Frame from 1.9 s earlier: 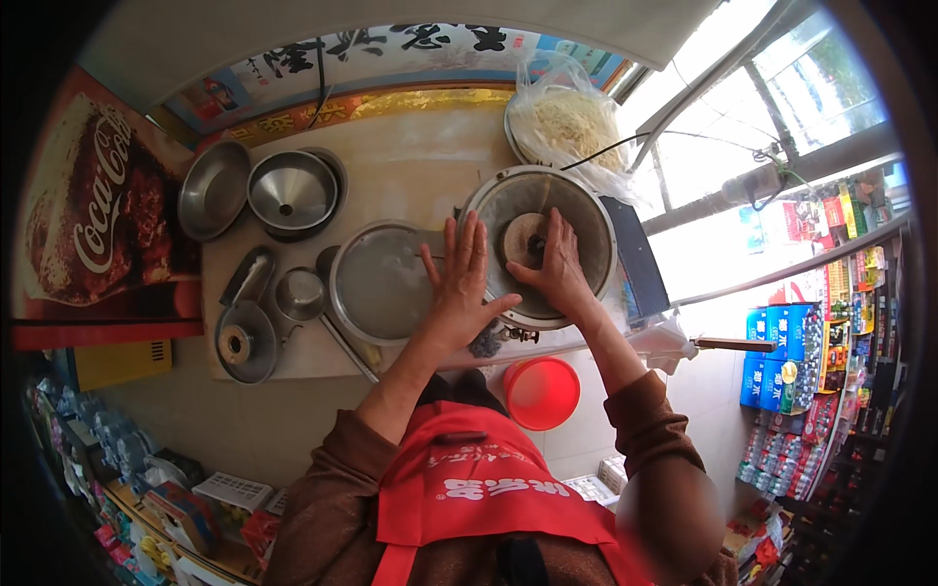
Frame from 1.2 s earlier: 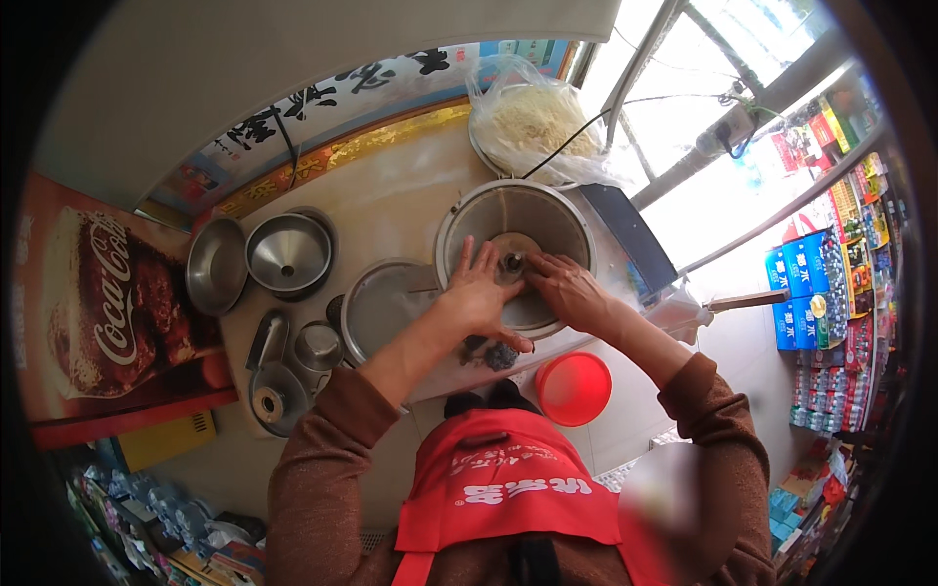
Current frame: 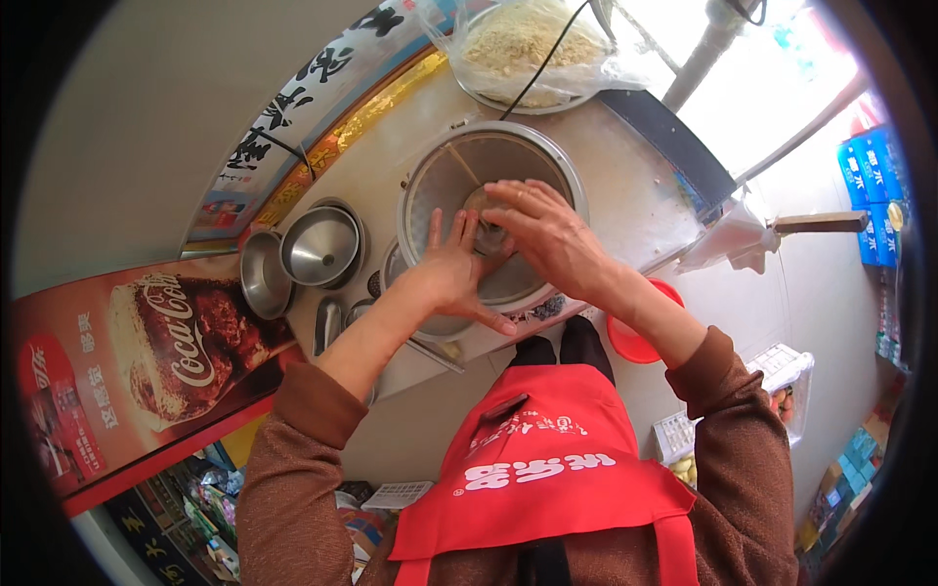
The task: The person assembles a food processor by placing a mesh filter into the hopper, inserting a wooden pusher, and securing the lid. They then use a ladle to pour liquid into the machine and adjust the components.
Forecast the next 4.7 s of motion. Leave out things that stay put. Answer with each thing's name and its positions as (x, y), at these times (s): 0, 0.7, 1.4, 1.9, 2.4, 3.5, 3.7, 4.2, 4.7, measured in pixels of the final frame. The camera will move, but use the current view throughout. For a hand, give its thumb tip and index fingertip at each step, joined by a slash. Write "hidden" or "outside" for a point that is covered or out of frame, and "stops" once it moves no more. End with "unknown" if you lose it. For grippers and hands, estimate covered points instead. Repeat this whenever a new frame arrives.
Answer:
brass flange washer: hidden hidden hidden hidden (476, 296) (639, 173) (629, 156) (600, 149) (493, 214)
left hand: (502, 340)/(504, 243) (511, 332)/(506, 227) (519, 329)/(506, 228) (516, 328)/(509, 228) (517, 324)/(512, 227) (519, 319)/(516, 226) unknown
right hand: (523, 239)/(499, 220) (506, 327)/(506, 309) (460, 283)/(461, 274) (437, 285)/(436, 286) (477, 280)/(473, 280) (645, 156)/(645, 159) (633, 139)/(635, 143) (604, 140)/(611, 135) (497, 232)/(493, 205)

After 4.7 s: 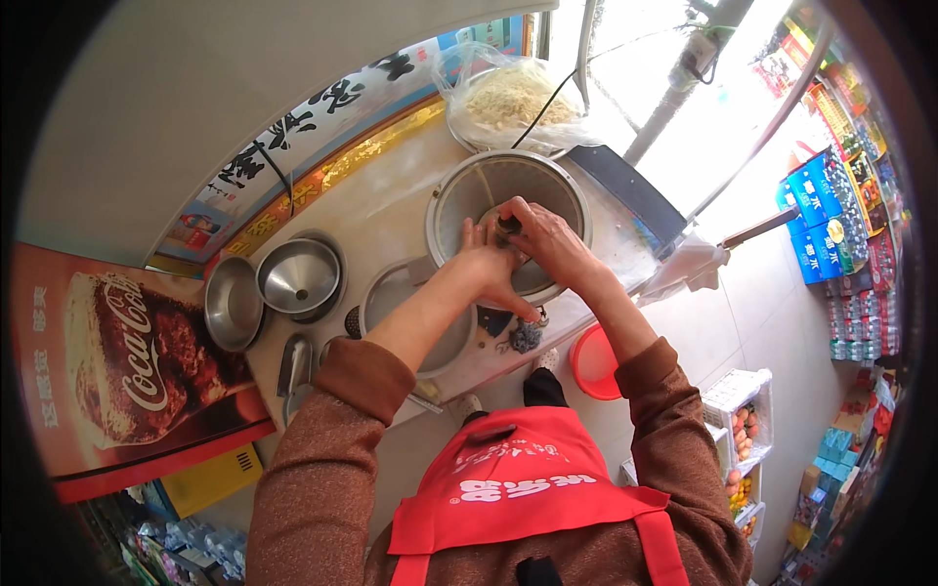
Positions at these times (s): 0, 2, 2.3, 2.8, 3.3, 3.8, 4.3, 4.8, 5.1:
small metal nut: hidden hidden hidden hidden hidden (594, 299) (572, 215) (505, 227) (505, 228)
right hand: (511, 243)/(510, 218) (531, 230)/(531, 224) (520, 220)/(520, 207) (528, 336)/(526, 334) (479, 351)/(479, 340) (586, 297)/(593, 294) (569, 225)/(572, 209) (517, 239)/(507, 225) (507, 239)/(505, 229)

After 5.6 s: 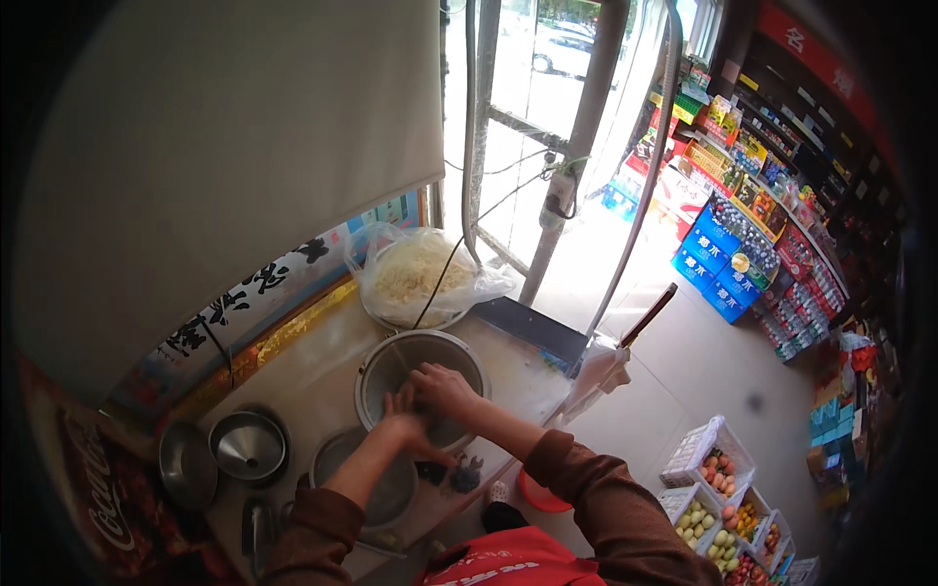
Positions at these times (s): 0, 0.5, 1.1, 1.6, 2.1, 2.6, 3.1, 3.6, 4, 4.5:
right hand: (414, 400)/(415, 381) (432, 402)/(427, 387) (433, 398)/(429, 389) (417, 397)/(420, 385) (415, 395)/(422, 386) (416, 395)/(422, 391) (422, 396)/(421, 387) (446, 364)/(449, 360) (454, 394)/(457, 391) (446, 381)/(442, 376)

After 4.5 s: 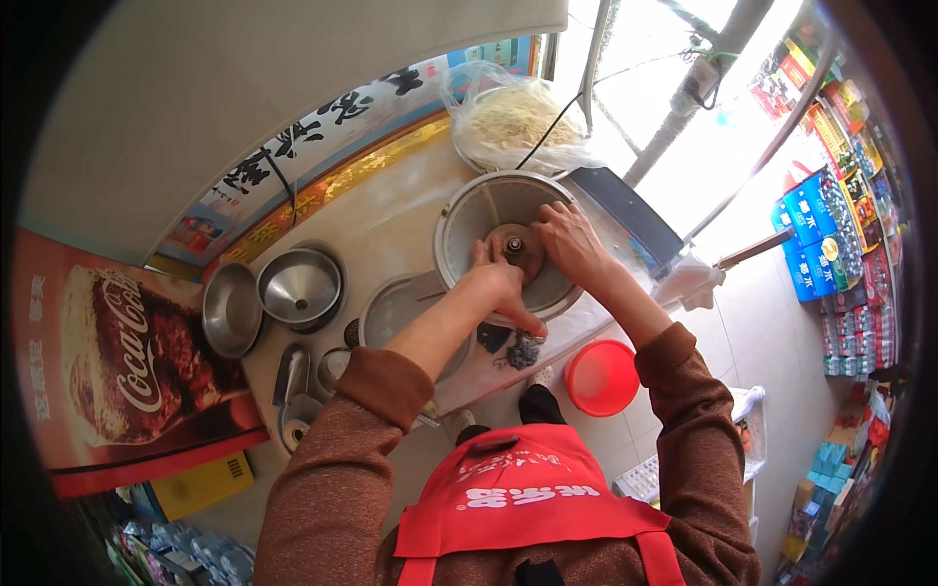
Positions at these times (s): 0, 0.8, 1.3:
right hand: (541, 240)/(537, 233) (515, 255)/(516, 238) (508, 248)/(510, 243)

